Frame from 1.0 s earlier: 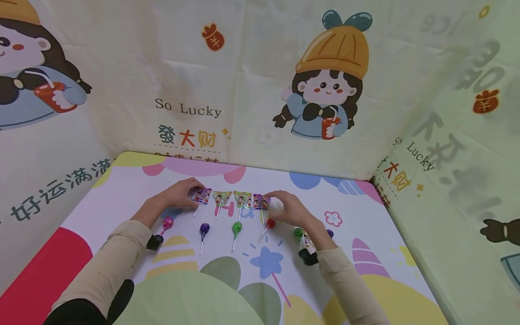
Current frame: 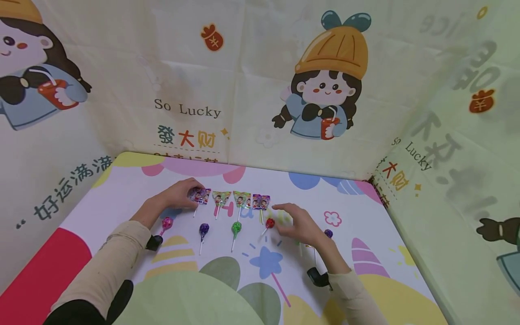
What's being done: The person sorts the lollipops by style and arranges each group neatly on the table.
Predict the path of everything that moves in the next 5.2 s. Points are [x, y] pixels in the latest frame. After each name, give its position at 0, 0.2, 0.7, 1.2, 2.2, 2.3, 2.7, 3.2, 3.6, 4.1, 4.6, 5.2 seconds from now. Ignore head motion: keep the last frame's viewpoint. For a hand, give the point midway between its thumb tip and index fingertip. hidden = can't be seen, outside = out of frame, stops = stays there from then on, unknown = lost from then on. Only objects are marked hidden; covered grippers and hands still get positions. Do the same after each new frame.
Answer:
right hand: [274, 220] [276, 223] [283, 228] [293, 233] [311, 239] stops

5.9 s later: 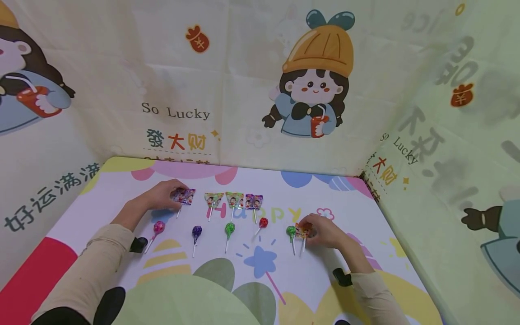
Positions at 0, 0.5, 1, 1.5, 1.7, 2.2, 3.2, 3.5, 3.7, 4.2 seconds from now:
orange flat-packet lollipop: [304, 230] [304, 230] [304, 228] [305, 226] [305, 226] [305, 227] [295, 205] [285, 203] [280, 202] [275, 202]
right hand: [304, 237] [304, 237] [305, 233] [304, 231] [304, 232] [305, 230] [293, 208] [284, 205] [280, 204] [273, 204]

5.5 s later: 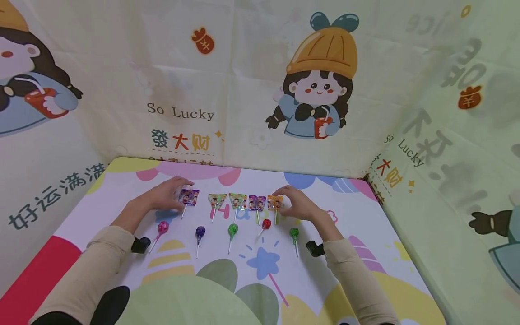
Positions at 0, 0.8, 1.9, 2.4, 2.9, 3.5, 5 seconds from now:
pink round lollipop: [162, 227] [162, 227] [162, 227] [162, 227] [162, 227] [162, 225] [177, 227]
left hand: [187, 198] [184, 201] [178, 210] [168, 216] [164, 224] [164, 230] [179, 231]
right hand: [276, 205] [272, 212] [242, 219] [223, 223] [206, 227] [197, 233] [198, 239]

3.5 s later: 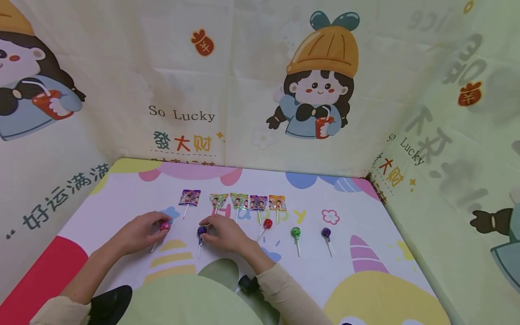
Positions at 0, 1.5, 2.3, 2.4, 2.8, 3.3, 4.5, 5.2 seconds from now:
pink round lollipop: [165, 226] [179, 228] stops
left hand: [166, 231] [181, 231] stops
right hand: [199, 233] [200, 239] [200, 239] [200, 239] [196, 235] [189, 231] [194, 227] [211, 226]

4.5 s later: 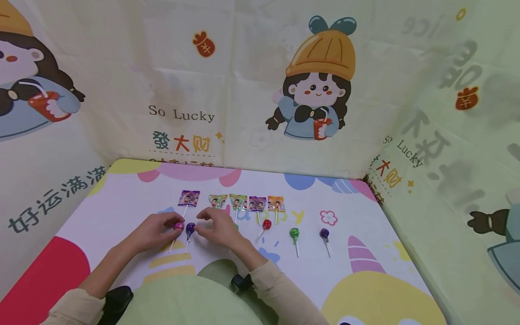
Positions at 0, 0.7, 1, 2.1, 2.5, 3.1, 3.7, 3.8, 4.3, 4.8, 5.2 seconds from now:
green round lollipop: [234, 228] [234, 228] [234, 228] [233, 228] [233, 228] [228, 226] [216, 224] [214, 225] [207, 226] stops
right hand: [193, 225] [211, 223] [219, 222] [228, 231] [228, 231] [222, 228] [209, 227] [208, 227] [200, 228] stops

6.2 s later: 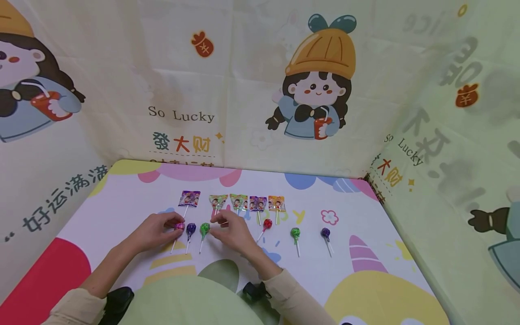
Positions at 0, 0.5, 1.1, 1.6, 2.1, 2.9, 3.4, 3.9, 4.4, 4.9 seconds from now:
red round lollipop: [267, 224] [267, 224] [267, 224] hidden hidden [268, 223] [267, 222] [267, 222] [255, 219] [241, 217]
right hand: [208, 229] [218, 227] [232, 225] [246, 221] [256, 220] [263, 224] [263, 224] [262, 224] [251, 221] [234, 218]

